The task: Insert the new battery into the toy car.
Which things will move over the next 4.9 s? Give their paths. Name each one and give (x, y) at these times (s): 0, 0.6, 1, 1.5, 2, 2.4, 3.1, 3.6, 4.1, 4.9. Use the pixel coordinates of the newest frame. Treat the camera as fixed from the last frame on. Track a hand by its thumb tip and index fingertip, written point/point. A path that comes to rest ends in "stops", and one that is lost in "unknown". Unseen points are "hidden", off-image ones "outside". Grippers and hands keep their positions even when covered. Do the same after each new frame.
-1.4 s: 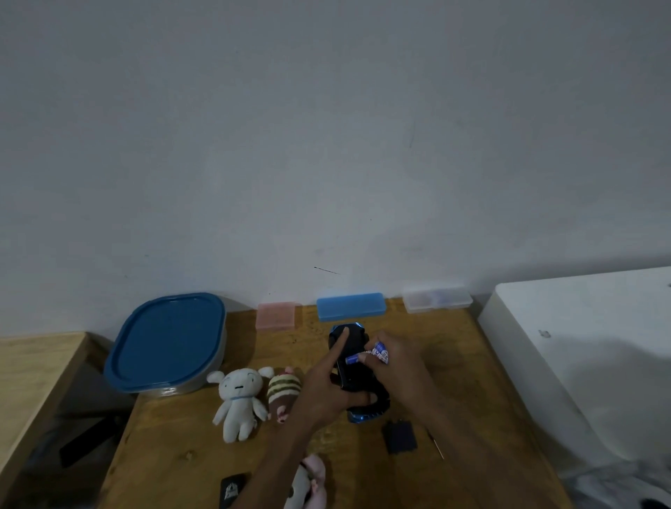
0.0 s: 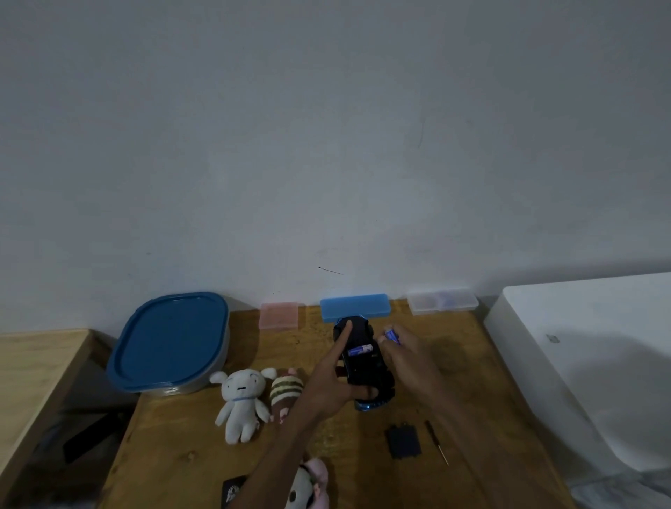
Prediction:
blue toy car: (364, 363) (364, 366) (361, 365) (362, 366) (364, 371) (360, 366) (359, 360) (361, 361) (361, 361) (355, 340)
blue and white battery: (360, 349) (360, 353) (358, 353) (356, 353) (357, 359) (351, 354) (354, 351) (356, 350) (358, 347) (354, 331)
blue and white battery: (391, 336) (380, 349) (372, 358) (362, 345) (361, 342) (359, 356) (351, 355) (356, 355) (360, 355) (356, 339)
blue and white battery: hidden hidden (381, 365) (384, 354) (377, 354) (380, 358) (368, 351) (381, 346) (384, 339) (360, 347)
left hand: (375, 396)/(352, 324) (376, 397)/(354, 329) (374, 396)/(353, 327) (374, 396)/(351, 327) (373, 402)/(356, 331) (368, 395)/(351, 327) (365, 392)/(352, 321) (369, 395)/(351, 324) (371, 393)/(348, 321) (366, 374)/(346, 306)
right hand: (381, 337)/(377, 348) (371, 350)/(375, 359) (364, 363)/(370, 360) (363, 353)/(360, 345) (358, 351)/(360, 352) (359, 365)/(356, 359) (348, 357)/(349, 348) (352, 358)/(369, 356) (388, 338)/(380, 341) (365, 346)/(372, 347)

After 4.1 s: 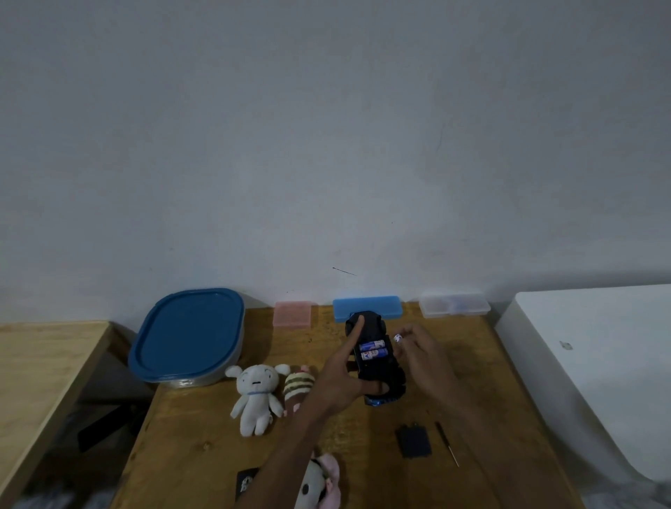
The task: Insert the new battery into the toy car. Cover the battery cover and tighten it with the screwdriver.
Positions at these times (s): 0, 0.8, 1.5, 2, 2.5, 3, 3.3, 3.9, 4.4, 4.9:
blue toy car: (375, 359) (370, 339) (375, 340) (371, 357) (362, 355) (365, 353) (365, 354) (368, 353) (373, 353) (375, 358)
blue and white battery: (372, 345) (369, 329) (373, 332) (369, 347) (359, 344) hidden hidden hidden hidden hidden
blue and white battery: (374, 354) (371, 338) (374, 340) (371, 356) (361, 353) hidden hidden hidden hidden hidden
blue and white battery: (398, 338) (375, 345) (376, 348) (373, 364) (363, 361) hidden hidden hidden hidden hidden
black battery cover: (413, 441) (413, 441) (413, 441) (407, 439) (407, 404) (365, 347) (365, 348) (366, 349) (372, 352) (375, 357)
left hand: (385, 390)/(363, 320) (380, 372)/(361, 305) (383, 376)/(362, 308) (380, 390)/(361, 323) (367, 390)/(350, 319) (367, 388)/(362, 319) (367, 391)/(363, 323) (370, 385)/(363, 320) (378, 387)/(372, 332) (381, 387)/(371, 340)
right hand: (403, 338)/(395, 340) (379, 344)/(386, 346) (410, 364)/(408, 367) (394, 452)/(413, 427) (413, 393)/(412, 388) (377, 333)/(374, 328) (376, 334)/(373, 329) (376, 332)/(375, 327) (379, 331)/(385, 329) (420, 359)/(425, 364)

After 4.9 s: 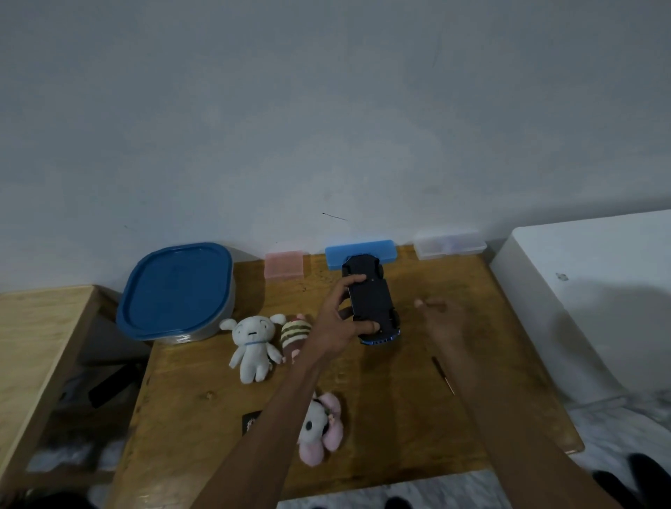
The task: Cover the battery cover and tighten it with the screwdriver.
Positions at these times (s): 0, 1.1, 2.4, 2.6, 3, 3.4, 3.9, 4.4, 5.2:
blue toy car: (370, 299) (378, 296) (376, 303) (378, 305) (380, 300) (383, 299) (389, 297) (401, 298) (413, 309)
black battery cover: (370, 297) (378, 296) (374, 300) (376, 302) (377, 297) (380, 295) (388, 294) (402, 295) (425, 302)
small screwdriver: (443, 375) (402, 262) (384, 257) (392, 258) (390, 253) (391, 254) (402, 249) (436, 252) (493, 250)
left hand: (377, 327)/(366, 282) (381, 326)/(369, 274) (382, 329)/(369, 280) (383, 331)/(371, 281) (384, 327)/(374, 278) (388, 325)/(375, 276) (393, 323)/(382, 275) (408, 320)/(393, 272) (412, 302)/(404, 261)
right hand: (416, 298)/(422, 303) (408, 257)/(408, 255) (383, 256)/(385, 244) (387, 253)/(398, 241) (384, 250)/(397, 241) (390, 249)/(401, 247) (400, 250)/(406, 238) (427, 237)/(450, 235) (488, 234)/(504, 235)

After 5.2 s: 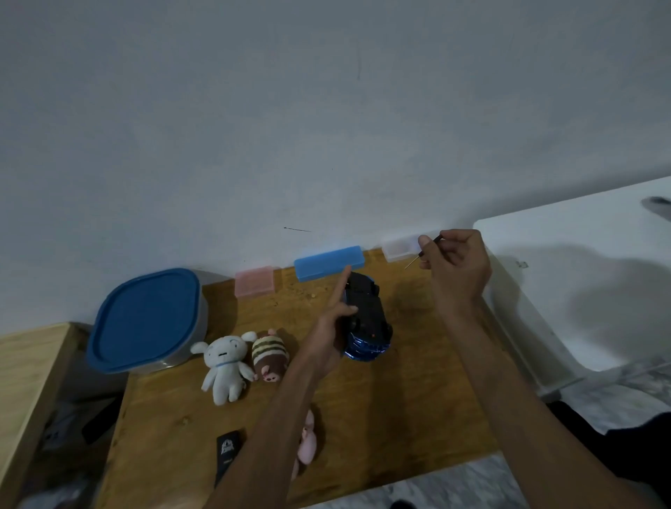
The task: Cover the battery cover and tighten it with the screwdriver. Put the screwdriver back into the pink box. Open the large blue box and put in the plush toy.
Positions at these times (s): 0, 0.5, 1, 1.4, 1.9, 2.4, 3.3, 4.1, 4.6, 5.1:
blue toy car: (365, 316) (379, 319) (361, 340) (358, 349) stops
small screwdriver: (421, 253) (435, 251) (389, 280) (362, 287) (277, 277) (266, 287) (261, 266) (259, 285) stops
left hand: (363, 310)/(355, 270) (390, 320)/(377, 282) (379, 346)/(368, 315) (386, 334)/(349, 304) (247, 288)/(238, 278) (248, 298)/(242, 280) (242, 286)/(227, 254) (243, 282)/(224, 255) (245, 292)/(243, 283) (208, 268)/(209, 255)
right hand: (425, 236)/(441, 235) (441, 237)/(454, 235) (397, 271)/(401, 279) (369, 292)/(362, 283) (274, 284)/(272, 275) (267, 289)/(260, 276) (256, 265)/(258, 260) (266, 259)/(265, 253) (264, 284)/(266, 272) (236, 267)/(240, 261)

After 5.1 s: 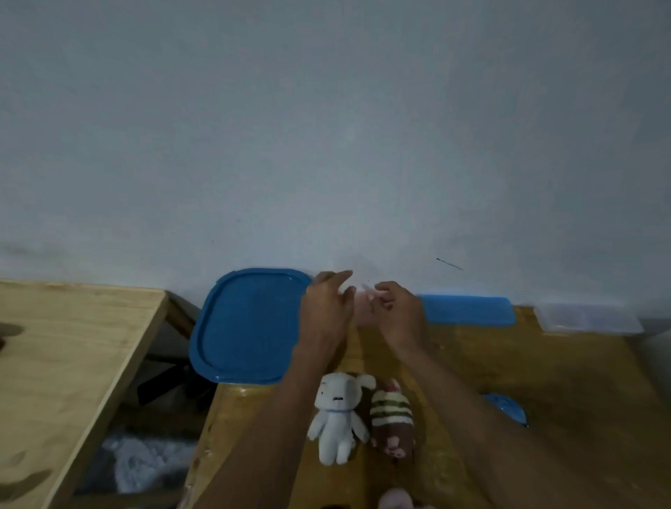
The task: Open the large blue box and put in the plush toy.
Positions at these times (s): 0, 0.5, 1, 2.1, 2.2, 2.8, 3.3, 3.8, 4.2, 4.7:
large blue box lid: (255, 324) (260, 326) (263, 326) (217, 443) (222, 485) outside outside stops
white plush dog: (339, 415) (339, 415) (339, 415) (339, 415) (339, 415) (339, 415) (340, 408) (356, 337) (248, 281) (268, 305)
striped brown plush toy: (392, 420) (392, 420) (392, 420) (392, 420) (392, 420) (392, 420) (388, 414) (398, 349) (287, 282) (290, 303)
left hand: (345, 287)/(346, 271) (245, 335)/(214, 297) (252, 347)/(214, 305) outside/(142, 429) outside/(146, 472) outside/(179, 463) (352, 441)/(334, 384) (368, 375)/(345, 318) (252, 308)/(228, 263) (255, 322)/(255, 286)
right hand: (373, 292)/(376, 286) (267, 333)/(308, 301) (262, 345)/(314, 303) (213, 490)/(284, 398) outside/(287, 435) (259, 487)/(298, 438) (374, 430)/(395, 385) (385, 364)/(404, 323) (277, 294)/(294, 254) (275, 314)/(294, 284)

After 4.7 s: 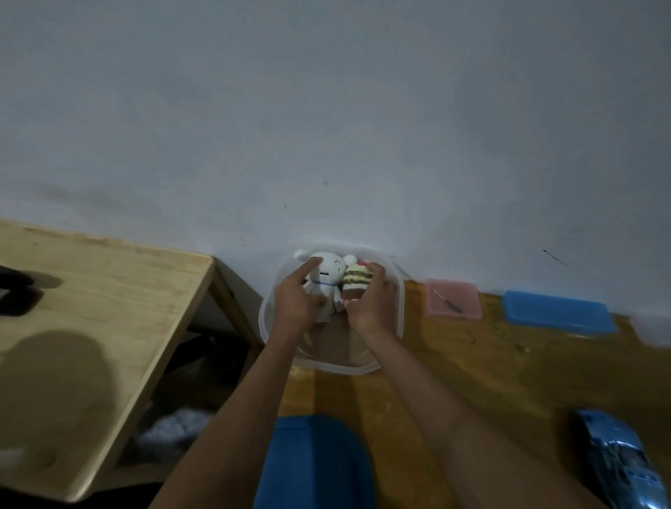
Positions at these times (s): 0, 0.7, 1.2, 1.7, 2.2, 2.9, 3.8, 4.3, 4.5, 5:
large blue box lid: (306, 477) (306, 477) (306, 477) (306, 477) (306, 477) (306, 477) (306, 477) outside outside (330, 374)
pink flower plush toy: outside outside outside outside (389, 330) (342, 327) (354, 337) (357, 355) (357, 355) hidden
black remote control: outside outside outside outside (326, 335) (315, 311) (309, 334) (309, 334) (309, 334) hidden
left hand: (319, 300)/(321, 260) (358, 324)/(343, 282) outside/(421, 479) outside/(425, 496) (347, 345)/(321, 297) (323, 313)/(319, 283) (287, 331)/(276, 303) outside/(208, 488) outside/(207, 504) (317, 426)/(239, 343)
right hand: (342, 294)/(365, 262) (399, 287)/(422, 255) outside/(500, 472) outside/(505, 480) (392, 331)/(421, 280) (332, 326)/(329, 312) (358, 334)/(362, 311) outside/(369, 463) outside/(370, 478) (351, 436)/(425, 348)

